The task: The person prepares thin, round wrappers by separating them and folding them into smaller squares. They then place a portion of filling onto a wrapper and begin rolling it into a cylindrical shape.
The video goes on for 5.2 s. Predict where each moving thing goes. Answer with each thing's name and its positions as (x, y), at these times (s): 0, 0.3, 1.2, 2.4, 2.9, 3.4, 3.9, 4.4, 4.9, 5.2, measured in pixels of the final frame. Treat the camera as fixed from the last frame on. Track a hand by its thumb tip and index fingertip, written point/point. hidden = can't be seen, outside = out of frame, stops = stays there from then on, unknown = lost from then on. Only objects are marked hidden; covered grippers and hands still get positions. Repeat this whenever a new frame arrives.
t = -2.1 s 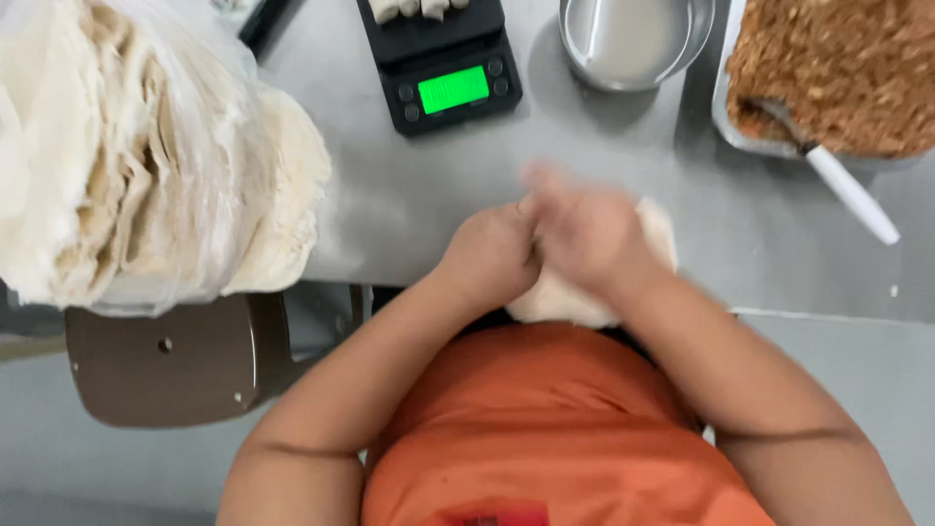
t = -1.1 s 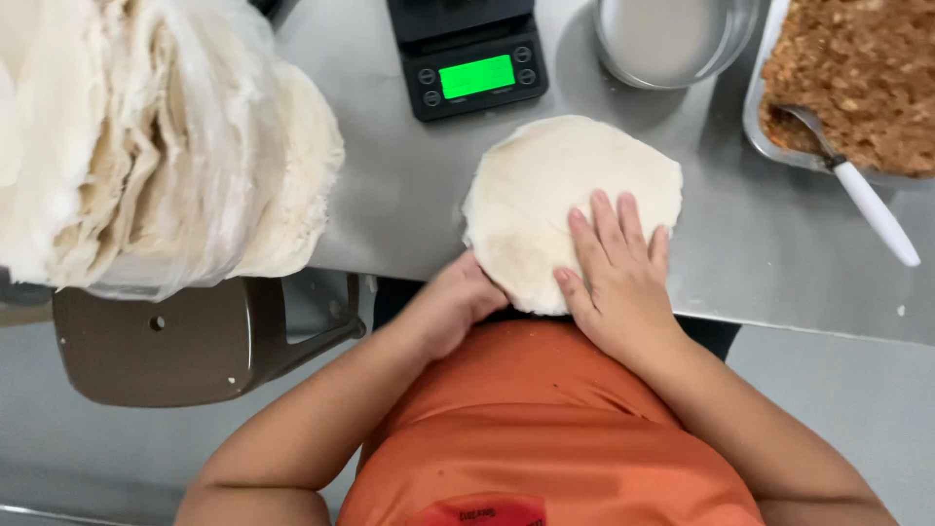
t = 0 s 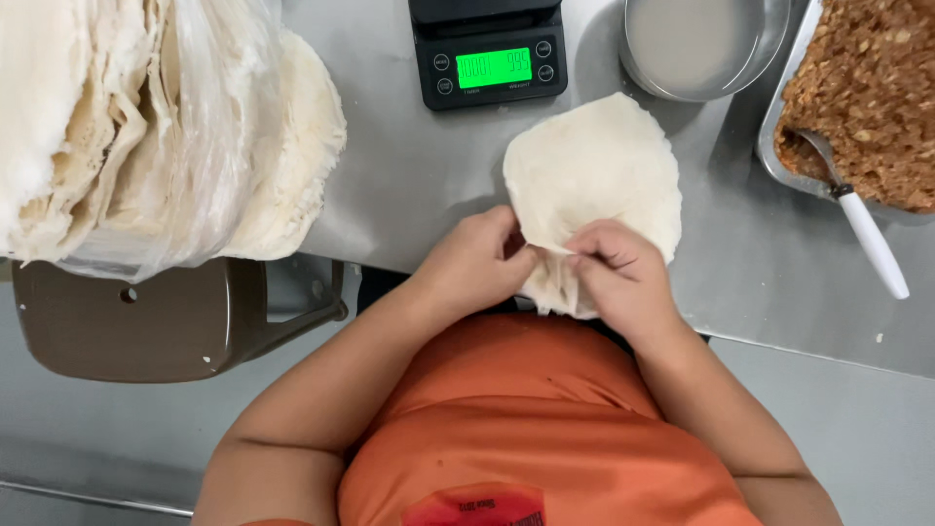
thin translucent round wrapper: (593, 199) (602, 217) (561, 193) (593, 257) (787, 228) (594, 220) (587, 187) (594, 204) (570, 182) (568, 188)
cream round wrapper: hidden hidden hidden hidden (175, 155) (53, 175) stops
left hand: (549, 264)/(520, 254) (529, 280)/(511, 300) (528, 198)/(528, 196) (503, 261)/(541, 216) outside (544, 281)/(538, 237) (501, 250)/(498, 249) (550, 317)/(542, 238) (524, 291)/(528, 285) (528, 289)/(536, 291)
right hand: (569, 274)/(568, 273) (640, 207)/(638, 207) (575, 220)/(581, 232) (657, 203)/(666, 199) (913, 271)/(890, 220) (667, 253)/(666, 216) (540, 279)/(553, 241) (568, 276)/(555, 274) (530, 298)/(536, 266) (533, 297)/(537, 278)

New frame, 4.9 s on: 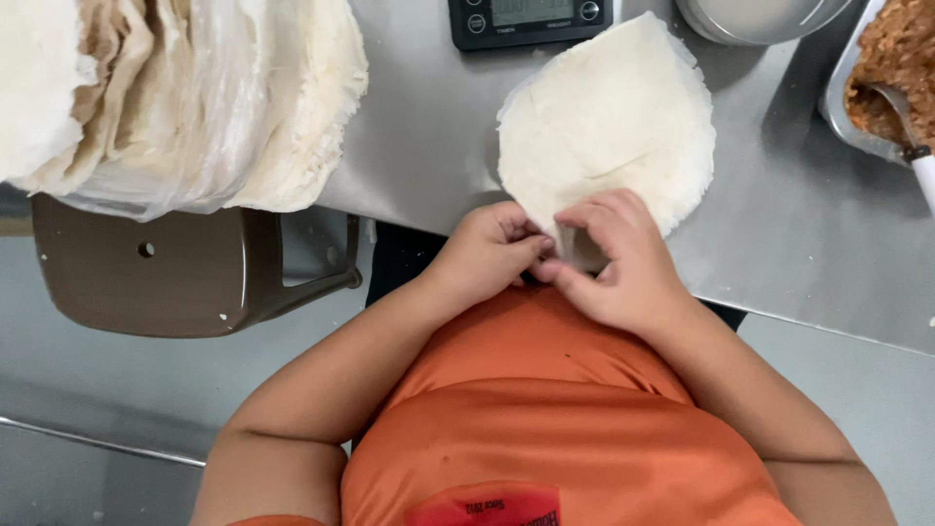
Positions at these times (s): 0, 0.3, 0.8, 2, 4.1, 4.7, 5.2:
thin translucent round wrapper: (608, 131) (605, 138) (609, 143) (621, 183) (710, 193) (637, 137) (632, 147)
left hand: (549, 251)/(554, 246) (555, 248)/(562, 252) (543, 237)/(528, 257) (584, 200)/(594, 199) (571, 211)/(571, 170) (542, 215)/(548, 220) (577, 262)/(579, 262)
right hand: (556, 258)/(564, 225) (559, 257)/(564, 237) (602, 221)/(599, 234) (635, 184)/(651, 163) (842, 187)/(764, 199) (559, 260)/(572, 238) (607, 224)/(592, 223)

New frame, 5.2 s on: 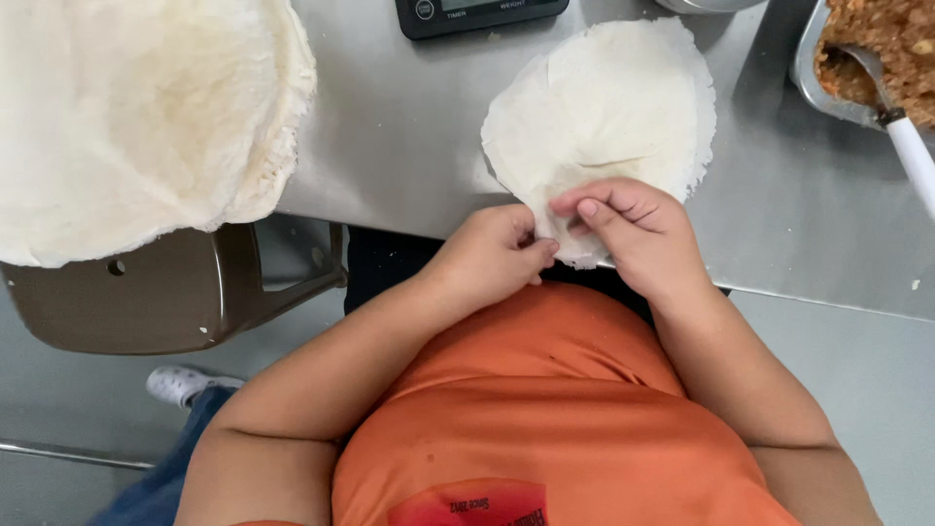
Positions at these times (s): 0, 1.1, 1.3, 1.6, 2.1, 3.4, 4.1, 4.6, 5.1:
thin translucent round wrapper: (602, 131) (593, 136) (599, 132) (597, 136) (603, 154) (595, 200) (581, 207) (556, 226) (519, 181)
cream round wrapper: hidden hidden hidden hidden hidden hidden hidden (579, 130) (617, 137)
left hand: (553, 253)/(557, 253) (550, 247)/(557, 265) (549, 247)/(561, 259) (552, 242)/(560, 259) (524, 205)/(516, 221) (531, 209)/(519, 240) (520, 212)/(515, 212) (528, 177)/(519, 167) (474, 119)/(462, 140)
right hand: (582, 212)/(566, 212) (579, 231)/(577, 239) (562, 253)/(568, 240) (584, 230)/(583, 233) (573, 236)/(580, 230) (570, 219)/(574, 192) (584, 205)/(569, 195) (584, 191)/(592, 201) (698, 132)/(688, 149)

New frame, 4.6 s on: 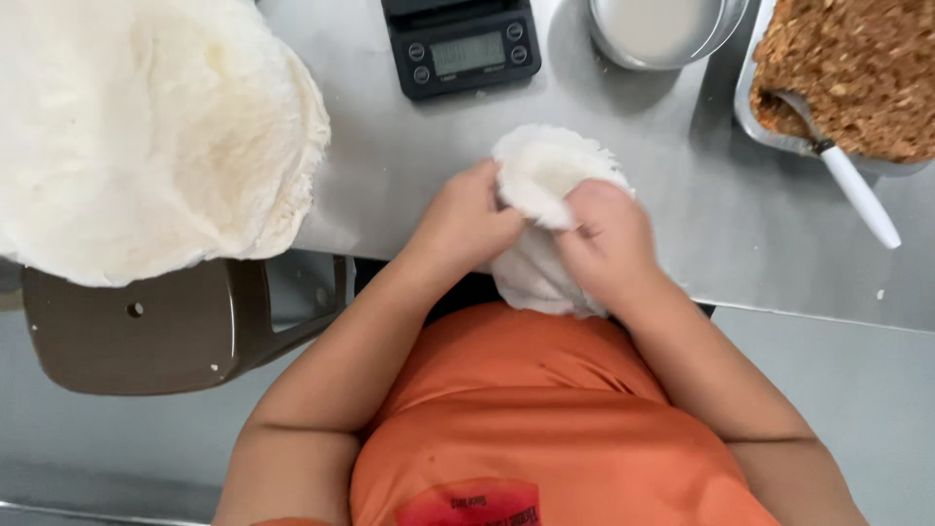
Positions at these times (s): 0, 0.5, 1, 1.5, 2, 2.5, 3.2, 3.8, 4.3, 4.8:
thin translucent round wrapper: (544, 256) (508, 216) (478, 227) (489, 205) (607, 192) (579, 187) stops
white-handled fork: (831, 156) (831, 156) (831, 156) (831, 156) (831, 156) (831, 156) outside (907, 161) (676, 237) (691, 214)
cream round wrapper: (562, 172) (596, 177) (473, 148) (200, 84) stops
portion of orange-brown filling: hidden hidden hidden hidden hidden hidden hidden (831, 99) (627, 198) (582, 203)
left hand: (516, 213)/(508, 205) (466, 164)/(457, 183) (439, 191)/(437, 204) (448, 158)/(442, 129) (520, 200)/(507, 196) (555, 134)/(574, 107) (617, 239)/(627, 161) (618, 238)/(626, 158) (559, 326)/(585, 295) (549, 287)/(552, 265)
right hand: (568, 224)/(575, 232) (663, 169)/(658, 184) (453, 65)/(444, 20) (560, 218)/(571, 226) (617, 275)/(640, 243) (587, 257)/(609, 193) outside (889, 192)/(891, 215) (686, 257)/(692, 252) (686, 237)/(695, 235)

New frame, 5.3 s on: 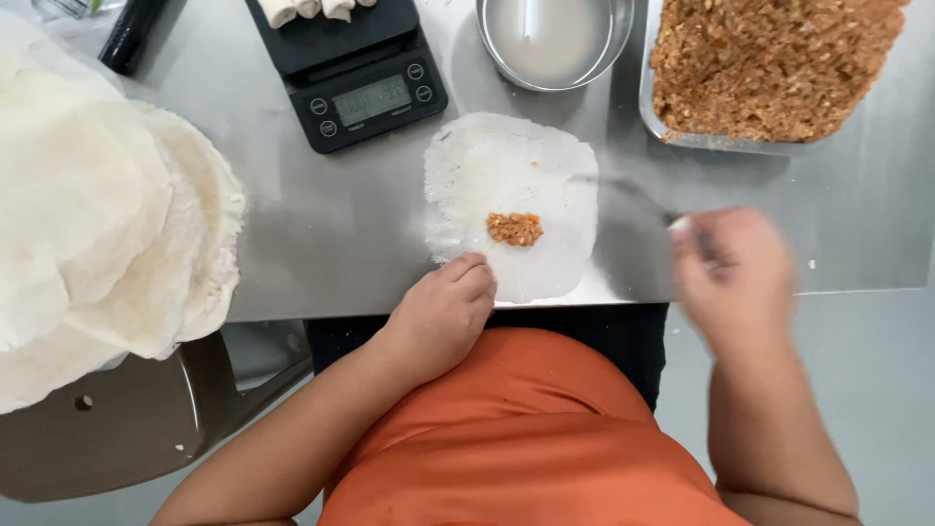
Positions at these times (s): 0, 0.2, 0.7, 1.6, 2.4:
thin translucent round wrapper: (511, 207) (511, 207) (511, 207) (510, 192) (503, 183)
white-handled fork: (672, 219) (752, 182) (789, 170) (718, 157) (718, 157)
left hand: (493, 306)/(488, 303) (494, 306)/(497, 291) (492, 307)/(497, 294) (531, 325)/(515, 315) (475, 231)/(461, 225)
right hand: (676, 242)/(681, 234) (766, 203)/(761, 219) (794, 190)/(821, 217) (535, 266)/(536, 261) (550, 230)/(571, 230)

